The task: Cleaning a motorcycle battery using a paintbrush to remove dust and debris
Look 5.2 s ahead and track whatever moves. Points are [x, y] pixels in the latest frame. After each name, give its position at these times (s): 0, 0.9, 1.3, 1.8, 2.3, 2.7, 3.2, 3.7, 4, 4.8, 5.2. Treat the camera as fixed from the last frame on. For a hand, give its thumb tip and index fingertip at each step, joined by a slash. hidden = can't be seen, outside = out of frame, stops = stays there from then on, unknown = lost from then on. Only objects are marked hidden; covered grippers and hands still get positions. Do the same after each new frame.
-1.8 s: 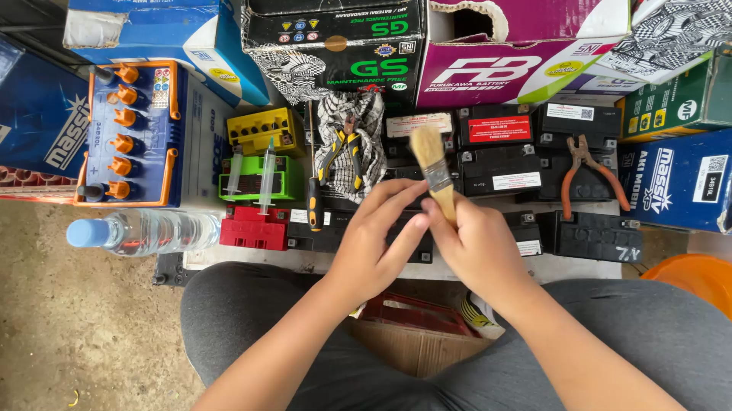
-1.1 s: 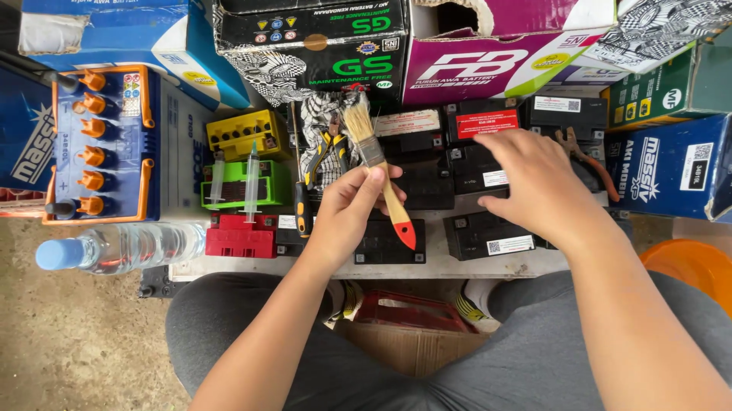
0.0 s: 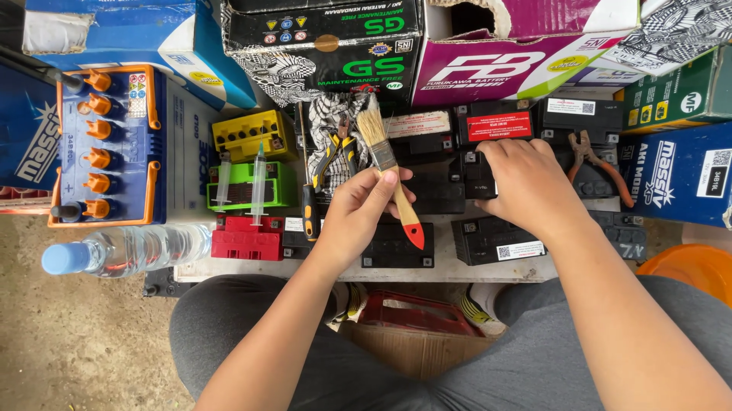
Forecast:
wooden paintbrush with red handle tip: [390, 175] [368, 170] [333, 163] [328, 164] [418, 201] [575, 125] [595, 145] [583, 138] [506, 157] [594, 139] [587, 165]
black motorcycle battery with white warning label: [489, 176] [524, 163] [439, 194] [433, 189] [440, 201] [440, 201] [443, 188] stops
left hand: [392, 175]/[411, 176] [362, 167]/[389, 166] [324, 160]/[356, 151] [316, 158]/[351, 147] [401, 198]/[433, 197] [356, 179]/[354, 158] [401, 183]/[395, 133] [403, 184]/[402, 137] stops
right hand: [480, 207]/[480, 148] [503, 202]/[521, 121] [426, 238]/[411, 154] [405, 234]/[400, 137] [447, 249]/[445, 182] [639, 117]/[634, 114] [657, 117]/[659, 106] [623, 116]/[635, 107] [537, 141]/[532, 135] [656, 128]/[656, 120] [627, 141]/[647, 129]

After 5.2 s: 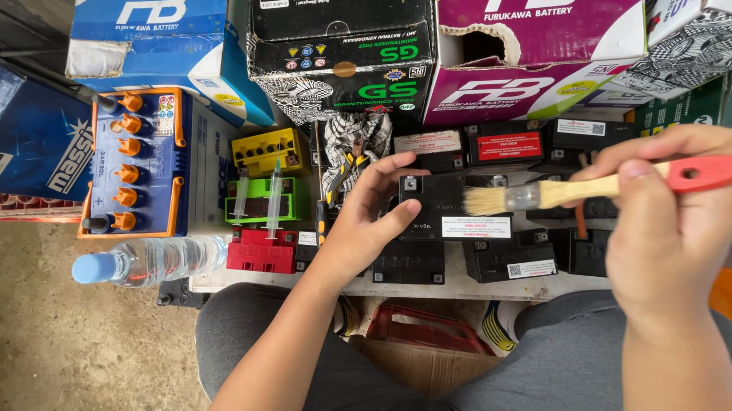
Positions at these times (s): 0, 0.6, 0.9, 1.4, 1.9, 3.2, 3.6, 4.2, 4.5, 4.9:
wooden paintbrush with red handle tip: [595, 188] [578, 198] [579, 216] [608, 225] [585, 198] [574, 202] [542, 196] [499, 203] [513, 186] [508, 179]
left hand: [417, 205]/[414, 160] [416, 202]/[423, 166] [417, 201]/[427, 167] [414, 200]/[426, 166] [417, 201]/[426, 168] [416, 202]/[426, 169] [417, 203]/[422, 165] [418, 205]/[415, 158] [417, 204]/[414, 153] [417, 205]/[411, 152]
right hand: [634, 166]/[653, 155] [615, 172]/[634, 163] [656, 198]/[664, 183] [663, 195]/[670, 185] [626, 175]/[648, 167] [601, 192]/[625, 190] [582, 199]/[602, 188] [521, 207]/[546, 197] [538, 193]/[564, 182] [528, 186]/[549, 177]

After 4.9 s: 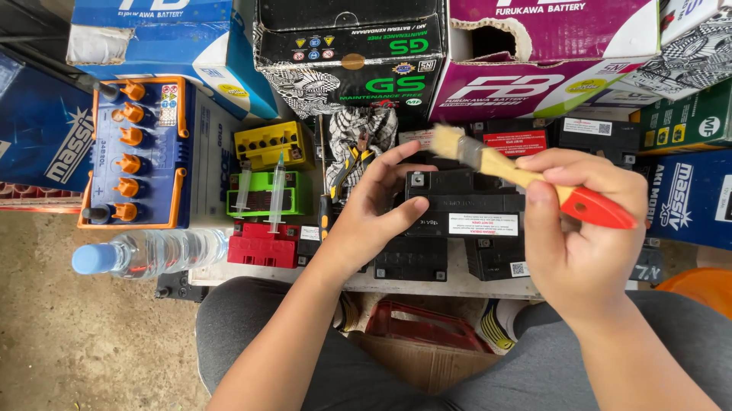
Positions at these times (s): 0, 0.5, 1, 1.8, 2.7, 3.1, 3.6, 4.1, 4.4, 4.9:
wooden paintbrush with red handle tip: [520, 177] [513, 172] [505, 172] [634, 170] [668, 161] [597, 214] [584, 228] [651, 225] [587, 214] [648, 195]
left hand: [424, 201]/[418, 148] [423, 203]/[410, 141] [424, 201]/[409, 141] [425, 202]/[420, 151] [423, 202]/[429, 167] stops
right hand: [540, 185]/[562, 176] [536, 174]/[559, 164] [526, 167]/[544, 159] [719, 155]/[712, 140] outside/[694, 151] [633, 186]/[659, 180] [650, 215]/[668, 206] outside/[685, 208] [625, 196]/[654, 192] outside/[677, 182]

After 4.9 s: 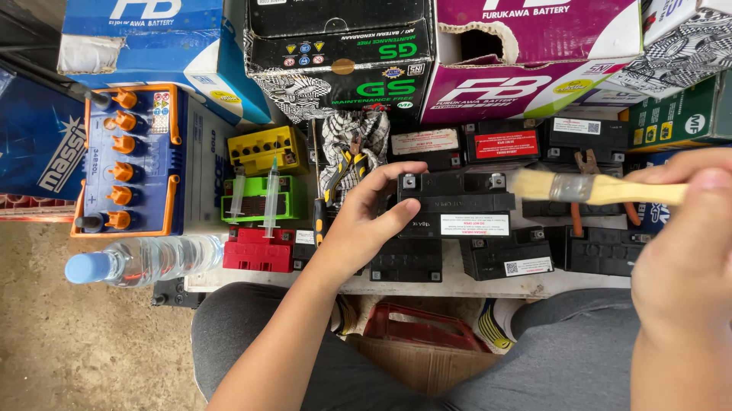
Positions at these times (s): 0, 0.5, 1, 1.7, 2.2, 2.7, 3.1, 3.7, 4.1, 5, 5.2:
wooden paintbrush with red handle tip: [635, 192] [571, 200] [644, 170] [616, 186] [552, 192] [634, 181] [583, 191] [619, 192] [609, 180] [641, 180] [562, 189]
right hand: [719, 173]/[663, 179] [607, 176]/[627, 169] [731, 157]/[677, 157] [677, 156]/[684, 132] [591, 169]/[591, 159] [691, 150]/[693, 129] [637, 169]/[641, 156] [683, 163]/[687, 136] [688, 156]/[687, 143] [720, 155]/[698, 147] [602, 169]/[611, 154]

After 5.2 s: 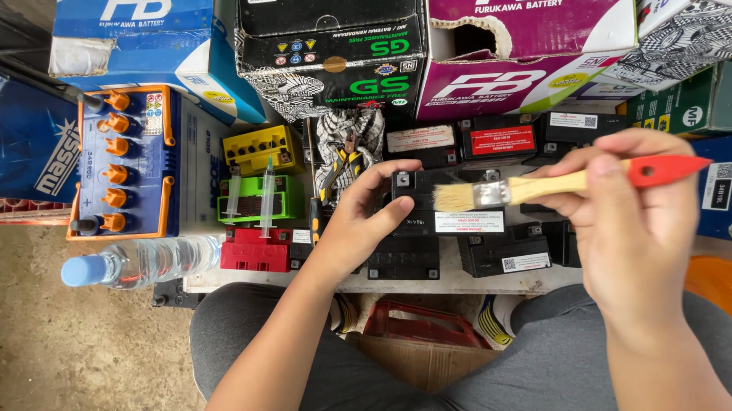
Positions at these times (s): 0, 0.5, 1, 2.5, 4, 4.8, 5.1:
wooden paintbrush with red handle tip: [557, 184] [625, 174] [579, 176] [546, 177] [577, 171] [571, 168] [591, 165]
right hand: [597, 163]/[606, 148] [699, 156]/[700, 128] [623, 152]/[638, 137] [588, 158]/[592, 148] [619, 147]/[628, 136] [613, 146]/[623, 136] [646, 151]/[655, 141]

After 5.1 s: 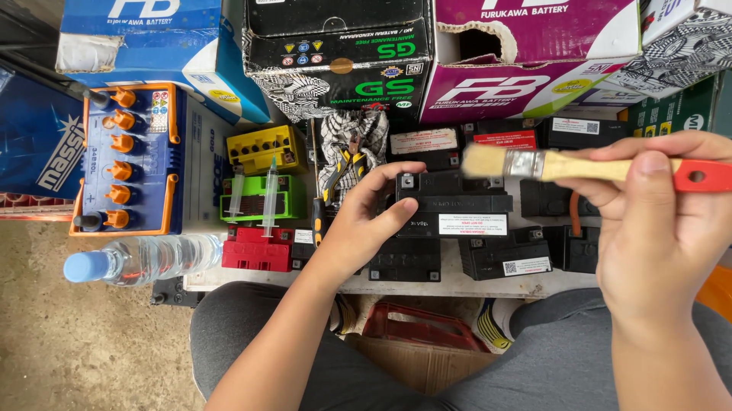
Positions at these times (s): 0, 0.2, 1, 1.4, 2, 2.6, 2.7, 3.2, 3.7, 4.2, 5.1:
wooden paintbrush with red handle tip: [595, 170] [570, 181] [571, 178] [562, 180] [569, 182] [584, 188] [567, 183] [564, 185] [556, 178] [573, 185] [583, 192]
right hand: [650, 157]/[659, 147] [612, 159]/[620, 146] [612, 160]/[628, 147] [585, 178]/[605, 167] [591, 178]/[613, 168] [641, 177]/[651, 162] [601, 169]/[612, 157] [600, 175]/[608, 166] [588, 174]/[588, 163] [618, 169]/[616, 164] [628, 174]/[629, 168]

